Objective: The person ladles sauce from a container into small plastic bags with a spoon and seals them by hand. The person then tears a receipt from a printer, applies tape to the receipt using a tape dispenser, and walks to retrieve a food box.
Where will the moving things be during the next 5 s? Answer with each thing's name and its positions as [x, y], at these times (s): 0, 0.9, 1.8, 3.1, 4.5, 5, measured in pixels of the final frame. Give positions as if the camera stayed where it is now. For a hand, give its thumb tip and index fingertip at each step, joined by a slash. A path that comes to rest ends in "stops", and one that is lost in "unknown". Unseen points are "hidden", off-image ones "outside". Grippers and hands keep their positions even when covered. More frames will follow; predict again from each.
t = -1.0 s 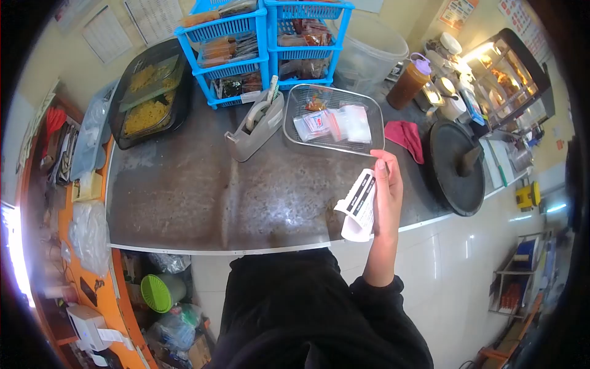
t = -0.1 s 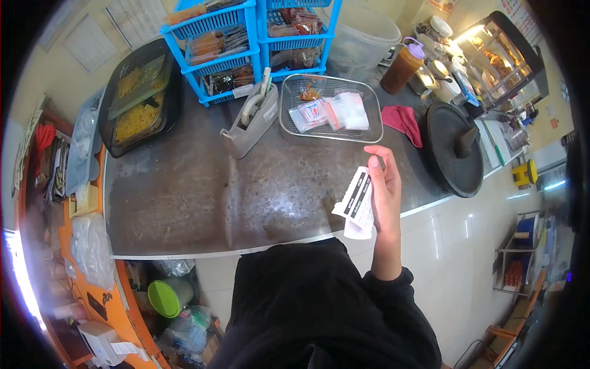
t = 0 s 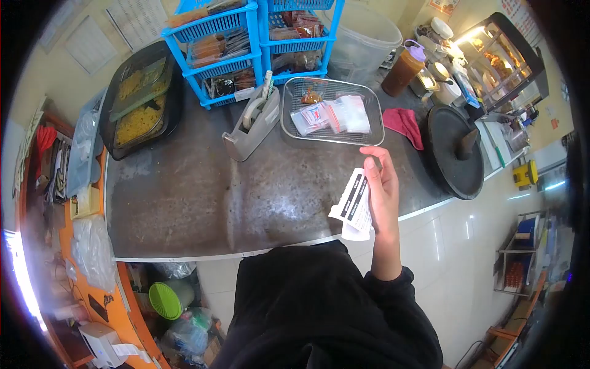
white printed receipt: [354, 204] [345, 193] [344, 172] [346, 167] [327, 125] [228, 157]
right hand: [368, 159]/[363, 151] [350, 165]/[348, 155] [346, 143]/[348, 132] [376, 130]/[395, 107] [356, 117]/[374, 94] [255, 141]/[258, 127]

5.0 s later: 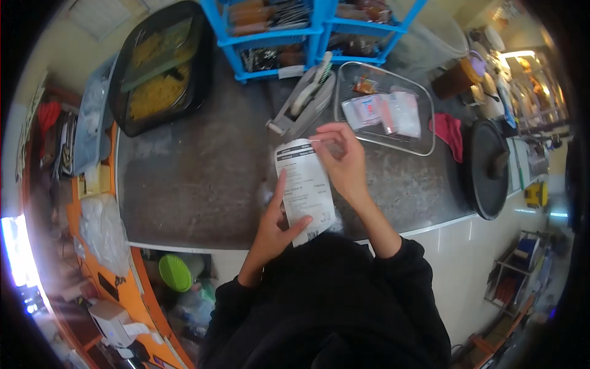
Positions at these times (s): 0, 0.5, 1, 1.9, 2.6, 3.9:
white printed receipt: [304, 189] [264, 176] [265, 176] [298, 190] [460, 260] hidden
gray tape dispenser: [303, 101] [303, 101] [303, 105] [309, 133] [481, 218] hidden
left hand: [310, 220]/[284, 172] [284, 209]/[265, 179] [285, 209]/[264, 178] [298, 206]/[279, 175] [469, 265]/[476, 265] [497, 191]/[498, 186]
right hand: [316, 145]/[321, 128] [282, 150]/[295, 132] [283, 135]/[316, 107] [308, 175]/[347, 142] [464, 255]/[455, 257] [502, 247]/[500, 245]

